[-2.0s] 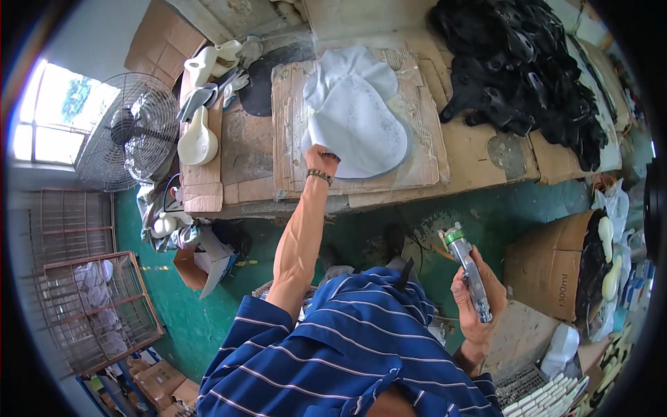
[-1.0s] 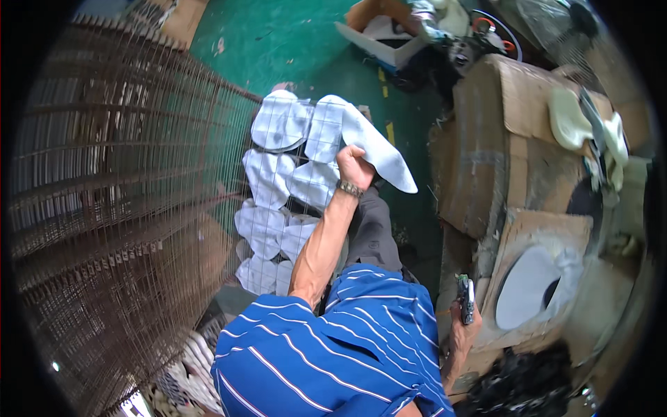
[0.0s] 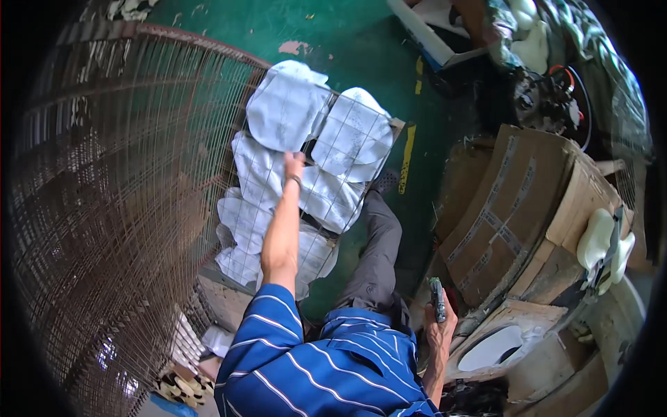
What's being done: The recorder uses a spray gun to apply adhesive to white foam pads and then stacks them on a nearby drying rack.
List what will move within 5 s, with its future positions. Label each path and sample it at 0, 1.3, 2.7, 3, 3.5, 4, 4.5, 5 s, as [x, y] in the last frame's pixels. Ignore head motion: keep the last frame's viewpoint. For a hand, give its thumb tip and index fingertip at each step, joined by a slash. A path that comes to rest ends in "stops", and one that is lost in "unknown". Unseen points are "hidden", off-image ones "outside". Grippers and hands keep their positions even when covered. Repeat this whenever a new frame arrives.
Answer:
metal spray gun with green collar: [438, 300] outside [446, 416] [441, 416] outside outside [428, 416] outside
left hand: [288, 156]/[278, 153] [448, 240]/[449, 231] [433, 235]/[432, 225] [423, 225]/[421, 216] [441, 239]/[440, 233] [429, 232]/[426, 228] [479, 275]/[482, 269] [499, 291]/[506, 285]
right hand: [431, 308]/[441, 288] [430, 415]/outside [443, 414]/[453, 414] [440, 415]/[447, 416] [427, 416]/outside outside [422, 415]/[436, 416] outside

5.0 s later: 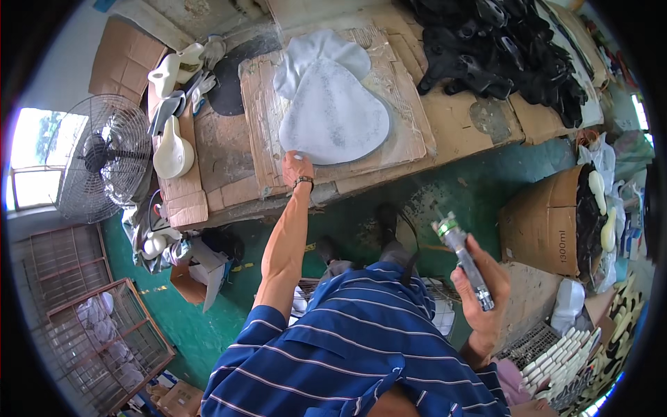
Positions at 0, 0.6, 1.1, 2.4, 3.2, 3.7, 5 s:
metal spray gun with green collar: [465, 262] [482, 255] [463, 251] [312, 306] [326, 293] [456, 212] [440, 240]
white foam saddle pad: [333, 116] [342, 115] [341, 106] [310, 396] [300, 395] hidden hidden
left hand: [305, 159]/[296, 153] [295, 157]/[288, 153] [262, 101]/[269, 96] [335, 383]/[329, 382] [322, 268]/[318, 268] [310, 283]/[310, 282] [299, 247]/[300, 245]
right hand: [456, 274]/[470, 235] [471, 269]/[485, 231] [457, 269]/[472, 228] [320, 310]/[306, 303] [334, 303]/[319, 287] [443, 227]/[447, 192] [428, 255]/[445, 219]

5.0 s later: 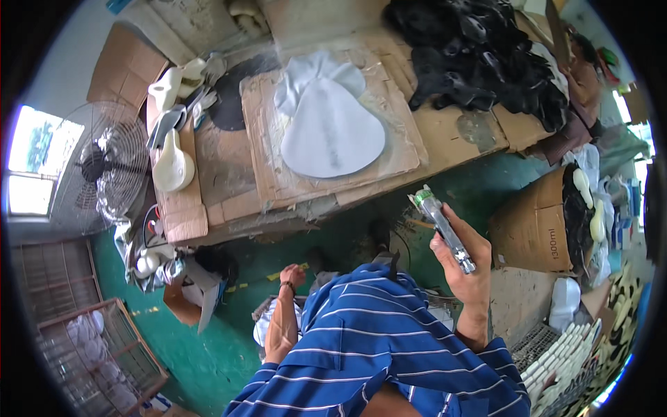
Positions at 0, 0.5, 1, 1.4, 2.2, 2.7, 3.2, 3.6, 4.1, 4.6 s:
metal spray gun with green collar: [443, 229] [462, 238] [413, 238] [428, 209] [414, 232] [452, 246] [445, 255] [478, 260] [463, 212] [399, 228]
white foam saddle pad: [331, 132] [331, 132] [331, 132] [331, 132] [331, 132] [331, 132] [331, 132] [336, 132] [322, 116] [279, 355]
left hand: [298, 264]/[299, 262] [302, 269]/[301, 268] [302, 261]/[300, 260] [301, 271]/[301, 270] [300, 257]/[301, 257] [303, 243]/[302, 240] [287, 177]/[282, 172] [294, 174]/[287, 167] [279, 153]/[280, 136] [298, 335]/[281, 324]
right hand: [434, 245]/[446, 210] [452, 250]/[461, 220] [410, 253]/[410, 214] [421, 221]/[429, 188] [423, 260]/[428, 206] [445, 263]/[450, 226] [439, 279]/[440, 238] [469, 274]/[474, 244] [460, 223]/[457, 197] [407, 234]/[385, 223]

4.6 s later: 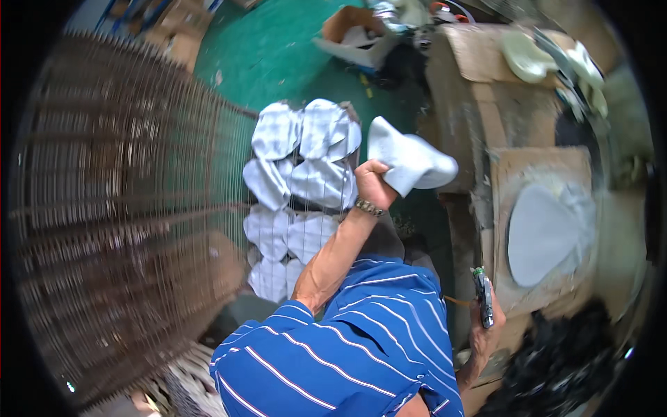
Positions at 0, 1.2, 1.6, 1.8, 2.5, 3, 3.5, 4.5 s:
metal spray gun with green collar: [484, 297] [471, 274] [501, 356] [484, 342] [481, 358] [523, 328] [513, 349] [483, 365]
white foam saddle pad: [410, 158] [265, 228] stops
left hand: [384, 167]/[396, 148] [386, 195]/[388, 187] [348, 191]/[350, 193] [365, 183]/[365, 184] [408, 170]/[409, 170] [414, 166]/[415, 165] [407, 167]/[409, 165] [471, 183]/[472, 182]
right hand: [477, 304]/[489, 284] [460, 281]/[479, 260] [493, 352]/[512, 351] [471, 341]/[495, 338] [468, 355]/[495, 357] [511, 325]/[542, 324] [504, 345]/[527, 350] [468, 365]/[499, 360]

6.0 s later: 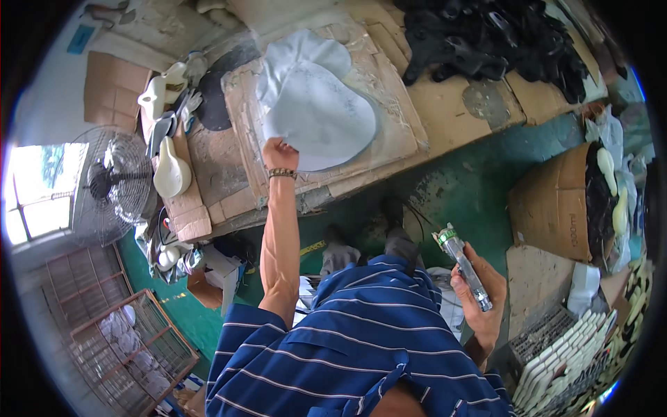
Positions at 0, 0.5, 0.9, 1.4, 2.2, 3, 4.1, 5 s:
metal spray gun with green collar: [464, 268] [421, 238] [392, 215] [369, 242] [375, 257] [381, 275] [412, 271] [412, 280]
white foam saddle pad: [319, 118] [231, 295] [294, 311] [368, 340] [449, 359] [442, 353] hidden hidden
left hand: [280, 138]/[281, 132] [254, 260]/[244, 242] [303, 292]/[302, 292] [383, 330]/[385, 328] [448, 340]/[452, 339] [394, 280]/[394, 277] [290, 246]/[281, 242] [310, 247]/[307, 241]
right hand: [454, 278]/[466, 245] [422, 249]/[406, 226] [399, 222]/[381, 212] [378, 244]/[363, 244] [387, 257]/[382, 249] [390, 279]/[383, 272] [408, 287]/[412, 253] [408, 293]/[405, 256]

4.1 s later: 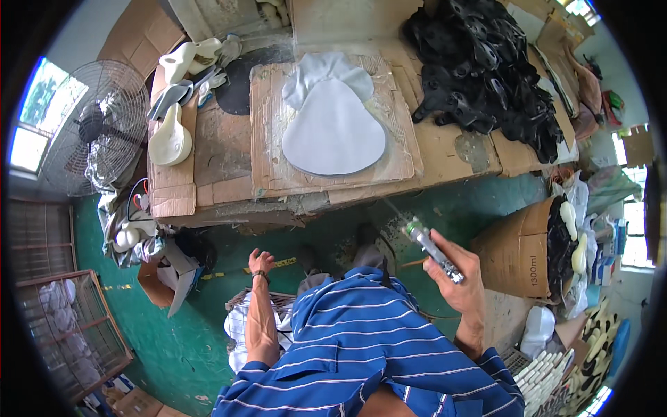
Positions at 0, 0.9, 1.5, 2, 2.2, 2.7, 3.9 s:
metal spray gun with green collar: [432, 250] [436, 254] [438, 205] [433, 236] [440, 246] [460, 239] [448, 257]
left hand: [265, 251]/[256, 246] [286, 256]/[282, 251] [285, 270]/[283, 266] [292, 252]/[289, 246] [296, 253]/[293, 248] [293, 231]/[290, 225] [301, 152]/[299, 153]
right hand: [427, 266]/[434, 234] [429, 269]/[435, 231] [431, 217]/[440, 183] [428, 248]/[433, 214] [437, 264]/[437, 223] [455, 254]/[462, 215] [437, 266]/[454, 236]

